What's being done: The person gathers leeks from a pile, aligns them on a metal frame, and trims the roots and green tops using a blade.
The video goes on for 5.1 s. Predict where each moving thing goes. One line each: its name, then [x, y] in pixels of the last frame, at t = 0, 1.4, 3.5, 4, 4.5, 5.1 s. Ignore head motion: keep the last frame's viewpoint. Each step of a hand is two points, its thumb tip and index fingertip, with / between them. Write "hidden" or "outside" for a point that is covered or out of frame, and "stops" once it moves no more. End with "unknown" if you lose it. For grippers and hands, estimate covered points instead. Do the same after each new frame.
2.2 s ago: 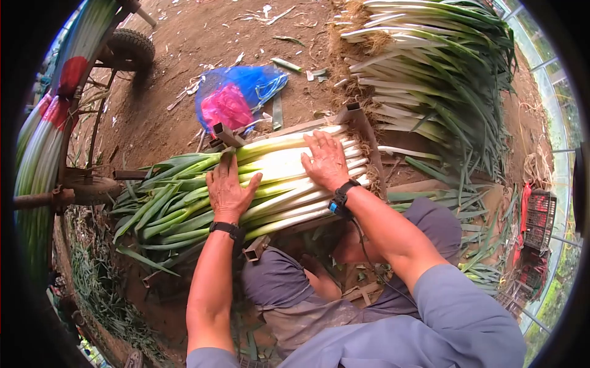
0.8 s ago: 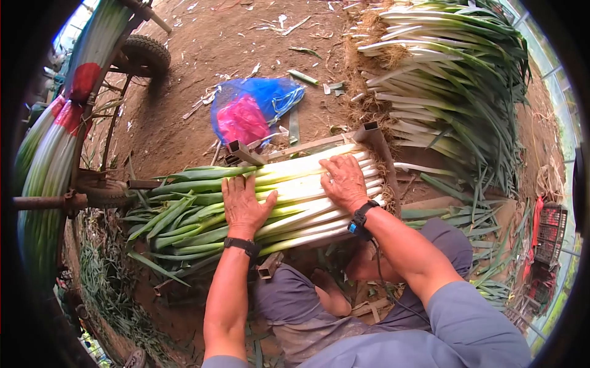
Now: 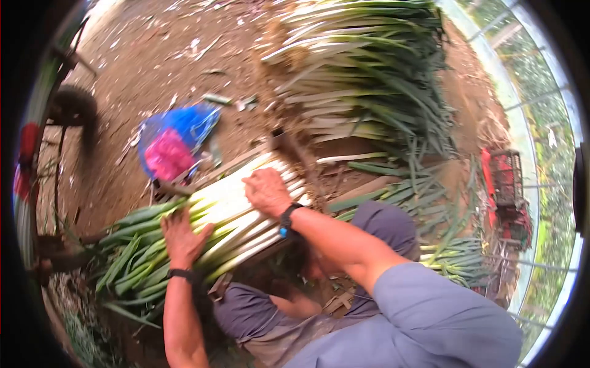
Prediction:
leeks with long green leaves: hidden [357, 111] hidden [182, 211] [188, 204] [178, 208]
right hand: [246, 191]/[245, 183] [336, 119]/[330, 105] unknown

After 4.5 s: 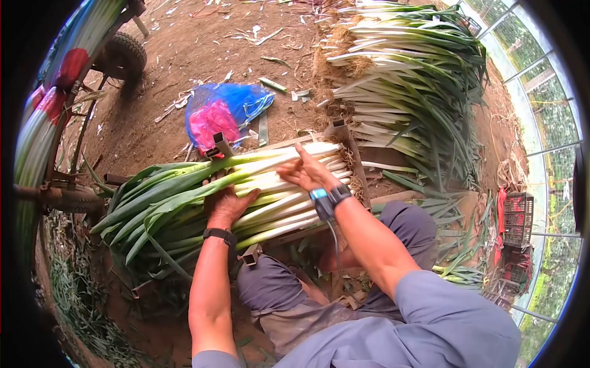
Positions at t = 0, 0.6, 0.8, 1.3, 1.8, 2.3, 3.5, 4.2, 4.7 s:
leeks with long green leaves: [235, 169] [223, 171] [223, 174] [223, 169] [227, 168] [229, 169] hidden hidden hidden
left hand: [257, 192]/[231, 168] [258, 195]/[235, 179] [254, 192]/[233, 181] [229, 174]/[223, 186] [225, 168]/[212, 167] [229, 177]/[216, 172] [249, 186]/[227, 164] [241, 188]/[224, 165] [241, 188]/[225, 164]
right hand: [299, 144]/[288, 160] [289, 156]/[279, 146] [291, 162]/[284, 152] [283, 154]/[285, 154] [284, 158]/[284, 155] [290, 162]/[289, 160] [310, 152]/[302, 158] [380, 120]/[380, 114] [384, 122]/[379, 115]

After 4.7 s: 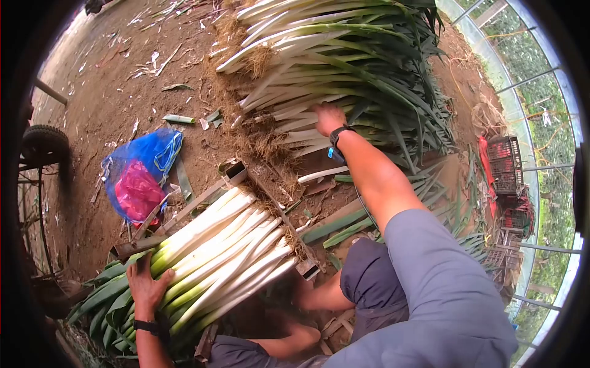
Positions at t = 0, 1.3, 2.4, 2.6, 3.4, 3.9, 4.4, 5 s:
leek with white stalk: [336, 105] hidden [145, 250] [149, 247] [143, 253] [145, 252] [153, 247] [146, 250]

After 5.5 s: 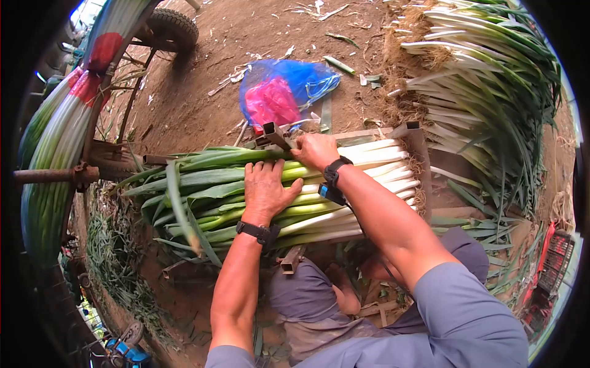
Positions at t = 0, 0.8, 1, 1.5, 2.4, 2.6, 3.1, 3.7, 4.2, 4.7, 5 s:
left hand: [299, 182]/[281, 162] [288, 165]/[277, 156] [221, 155]/[216, 148] [176, 178]/[167, 169] [176, 214]/[174, 205] [136, 209]/[139, 206] [306, 174]/[292, 156] [307, 183]/[296, 152] stops
right hand: [290, 154]/[300, 150] [358, 143]/[361, 142] [360, 141]/[363, 141] [361, 141]/[364, 141] [360, 140]/[363, 140] [360, 141]/[362, 142] [360, 141]/[359, 141] [429, 168]/[425, 181] [455, 169]/[453, 170] [461, 155]/[468, 143] [463, 159]/[463, 151]

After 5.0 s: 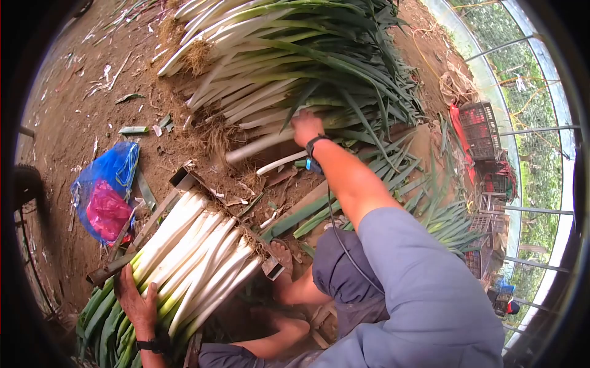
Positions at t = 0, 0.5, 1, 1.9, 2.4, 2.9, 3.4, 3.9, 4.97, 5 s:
leek with a withered leaf: [309, 131] [318, 142] [515, 82] [525, 255] outside hidden hidden hidden hidden hidden
left hand: [152, 284]/[126, 265] [151, 286]/[126, 266] [152, 281]/[132, 268] [422, 339]/[443, 351] outside unknown
right hand: [298, 130]/[294, 122] [299, 150]/[293, 146] [538, 64]/[535, 63] [570, 240]/[559, 219] unknown

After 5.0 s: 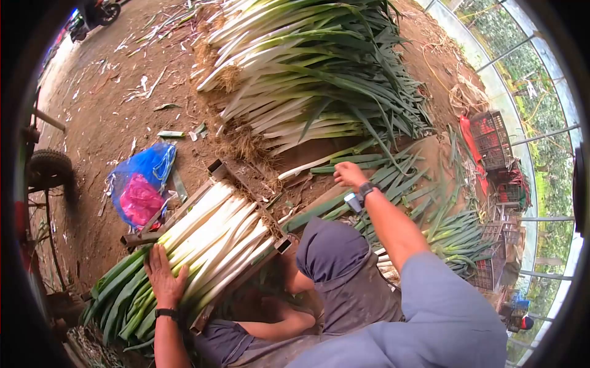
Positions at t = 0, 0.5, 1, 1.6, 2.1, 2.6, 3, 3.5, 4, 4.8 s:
leek with a bent leaf: hidden [324, 133] [318, 132] [327, 156] [358, 133] hidden [127, 284] [138, 262] [140, 251] [141, 252]
slender leek: hidden hidden hidden [328, 167] [337, 162] [341, 156] stops
left hand: [183, 270]/[159, 245] [183, 267]/[158, 245] [185, 265]/[158, 243] [183, 265]/[158, 244] [184, 266]/[158, 245] [185, 264]/[159, 246] [187, 265]/[159, 246] [186, 264]/[159, 247] [174, 261]/[156, 247] [153, 257]/[137, 247]
right hand: [335, 164]/[333, 167] [316, 133]/[314, 129] [312, 139]/[313, 125] [317, 171]/[311, 156] [363, 131]/[356, 125] unknown

